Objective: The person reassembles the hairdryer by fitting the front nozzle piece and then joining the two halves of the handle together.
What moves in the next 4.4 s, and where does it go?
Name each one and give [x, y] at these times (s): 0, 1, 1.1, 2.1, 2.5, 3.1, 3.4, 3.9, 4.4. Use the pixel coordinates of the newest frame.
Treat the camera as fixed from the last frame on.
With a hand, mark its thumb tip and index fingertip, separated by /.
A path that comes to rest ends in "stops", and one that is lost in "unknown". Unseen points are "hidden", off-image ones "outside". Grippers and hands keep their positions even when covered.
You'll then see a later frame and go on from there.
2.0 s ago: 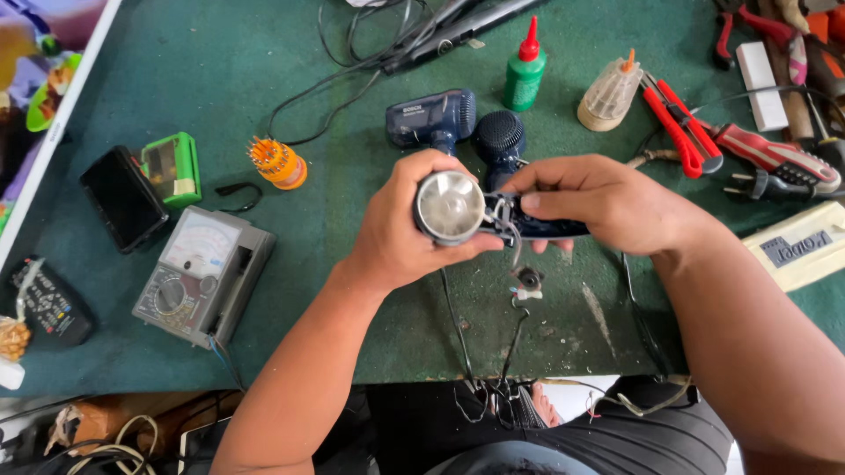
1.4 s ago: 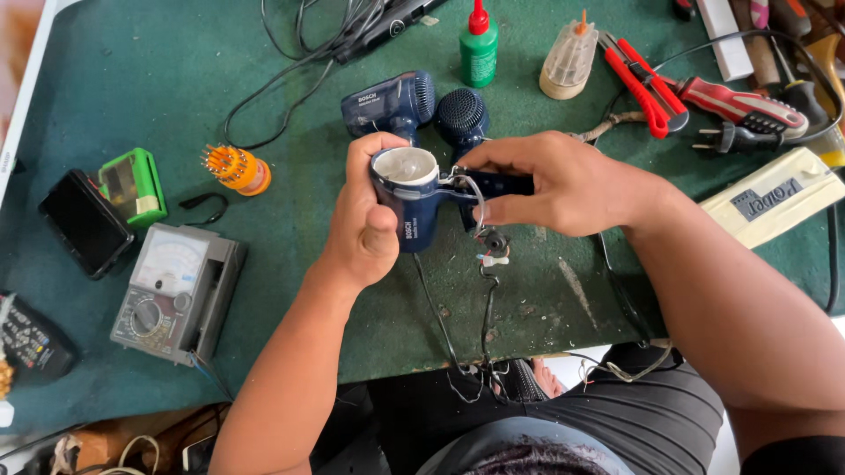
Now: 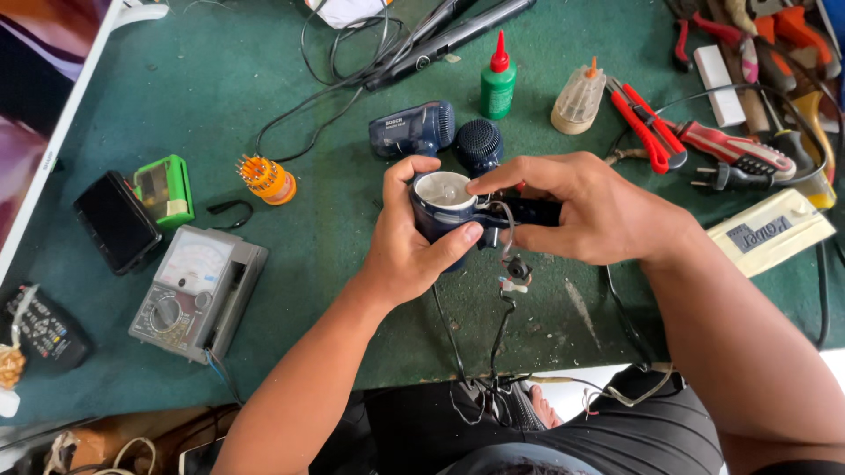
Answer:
left hand: [474, 237]/[439, 178] [484, 247]/[443, 180] [487, 246]/[445, 182] [477, 250]/[465, 197] [473, 248]/[462, 197] [462, 241]/[464, 196] [431, 216]/[460, 194] [413, 216]/[458, 191] [418, 218]/[460, 188]
right hand: [508, 243]/[479, 199] [534, 261]/[507, 179] [533, 257]/[508, 181] [488, 242]/[468, 208] [483, 241]/[464, 211] [474, 238]/[463, 189] [474, 237]/[463, 195] [478, 230]/[458, 204] [479, 231]/[460, 204]

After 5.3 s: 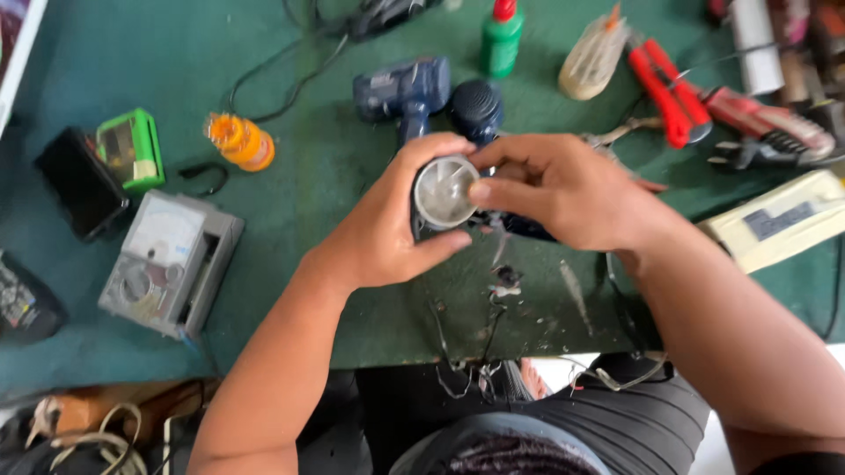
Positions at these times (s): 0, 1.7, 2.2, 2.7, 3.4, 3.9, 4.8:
open navy hairdryer body with white fan: [457, 197] [425, 313] [430, 350] [460, 355] [460, 350] [460, 347] [469, 346]
left hand: [471, 241]/[464, 151] [450, 338]/[400, 288] [451, 375]/[411, 324] [472, 380]/[440, 329] [473, 377]/[443, 328] [477, 379]/[445, 326] [479, 375]/[446, 316]
right hand: [472, 198]/[462, 191] [553, 383]/[556, 382] [523, 399]/[533, 391] [554, 385]/[557, 372] [547, 376]/[545, 357] [563, 356]/[571, 348] [595, 362]/[570, 357]

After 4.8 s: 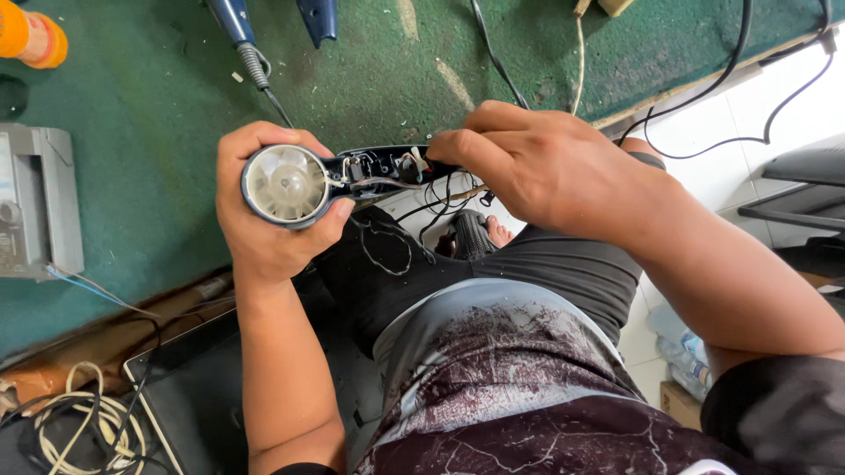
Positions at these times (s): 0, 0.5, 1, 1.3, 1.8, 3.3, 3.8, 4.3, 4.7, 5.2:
open navy hairdryer body with white fan: [325, 178] [321, 176] [317, 174] [316, 177] [336, 199] [360, 148] [359, 148] [364, 146] [370, 145] [387, 146]
left hand: [351, 208]/[288, 151] [344, 207]/[286, 146] [342, 205]/[288, 144] [344, 203]/[286, 144] [362, 232]/[310, 168] [354, 199]/[285, 66] [428, 249]/[401, 190] [437, 237]/[418, 186] [430, 234]/[409, 181] [444, 238]/[423, 182]
right hand: [476, 156]/[446, 159] [466, 183]/[438, 156] [457, 189]/[432, 184] [460, 188]/[427, 185] [465, 207]/[427, 215] [455, 229]/[464, 219] [454, 229]/[457, 216] [449, 233]/[453, 226] [459, 228]/[468, 208] [433, 217]/[430, 207]

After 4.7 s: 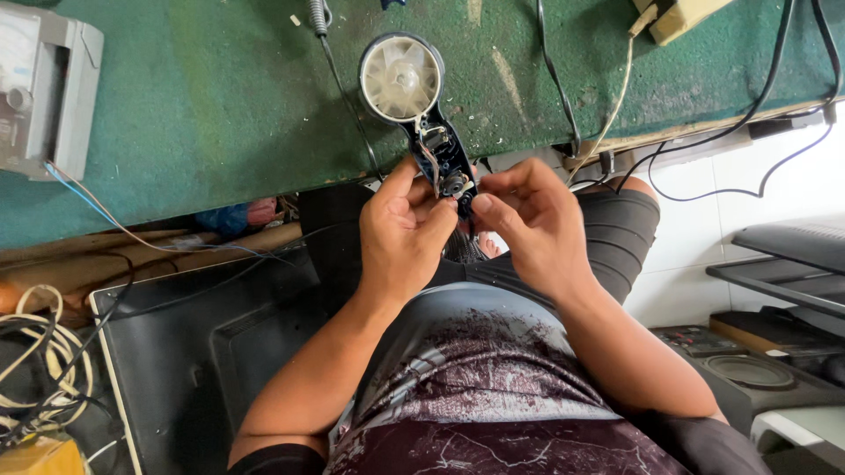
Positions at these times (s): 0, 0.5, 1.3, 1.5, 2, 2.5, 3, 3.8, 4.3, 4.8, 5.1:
open navy hairdryer body with white fan: [415, 112] [436, 112] [431, 116] [438, 124] [435, 120] [430, 109] [429, 104] [428, 76] stops
left hand: [453, 210]/[443, 156] [468, 215]/[458, 157] [452, 199]/[452, 165] [456, 203]/[454, 172] [459, 208]/[463, 178] [456, 198]/[441, 151] [452, 194]/[430, 140] [441, 166]/[413, 110] [441, 169]/[412, 117] [434, 161]/[415, 124] [401, 141]/[387, 112]
right hand: [482, 210]/[493, 194] [466, 189]/[468, 177] [471, 192]/[487, 165] [492, 165]/[499, 137] [477, 145]/[477, 111] [475, 128]/[473, 100] [454, 142]/[471, 82] [446, 113]/[466, 49] [450, 113]/[465, 54] [447, 107]/[461, 48] [451, 109]/[462, 47]

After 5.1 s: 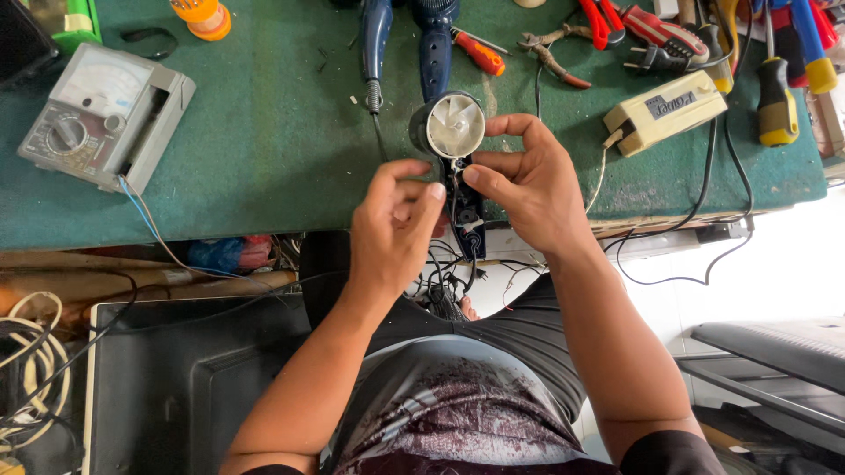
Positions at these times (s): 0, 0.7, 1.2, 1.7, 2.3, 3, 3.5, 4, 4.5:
open navy hairdryer body with white fan: [454, 154] [433, 202] [416, 164] [420, 159] [424, 160] [424, 166] [420, 172] stops
left hand: [436, 199]/[425, 177] [446, 237]/[425, 164] [436, 192]/[399, 130] [441, 181]/[403, 124] [444, 186]/[405, 128] [442, 186]/[403, 131] [442, 205]/[404, 138] stops
right hand: [473, 182]/[486, 140] [457, 206]/[448, 176] [474, 179]/[464, 137] [489, 195]/[491, 187] [483, 199]/[488, 151] [485, 204]/[487, 153] [448, 242]/[447, 150] [407, 248]/[422, 175] [410, 246]/[417, 156]

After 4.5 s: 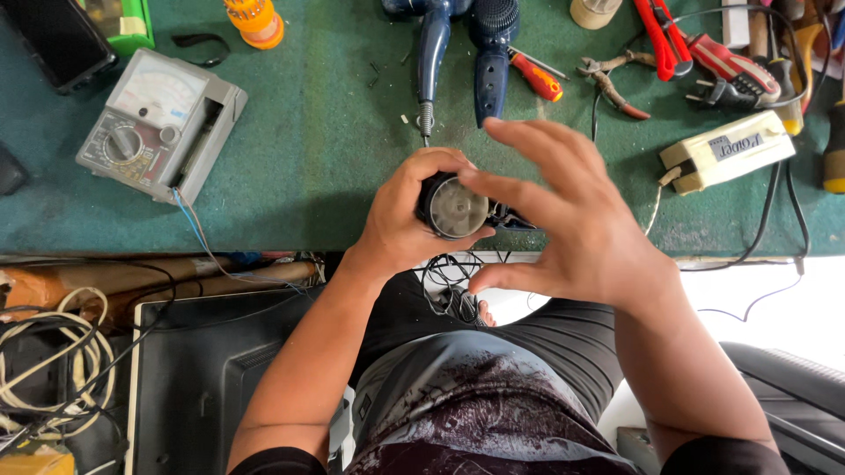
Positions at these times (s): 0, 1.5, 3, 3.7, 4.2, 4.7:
navy hairdryer half-shell with round grille: [492, 53] [492, 53] [492, 53] [582, 65] [616, 86] [534, 142]
left hand: [493, 245]/[465, 175] [492, 239]/[456, 168] [489, 239]/[455, 168] [483, 231]/[446, 160] [488, 230]/[444, 158] [495, 227]/[448, 152]
right hand: [474, 299]/[486, 206] [512, 293]/[481, 199] [515, 70]/[546, 60] [619, 125]/[578, 90] [662, 138]/[623, 114] [560, 186]/[554, 140]

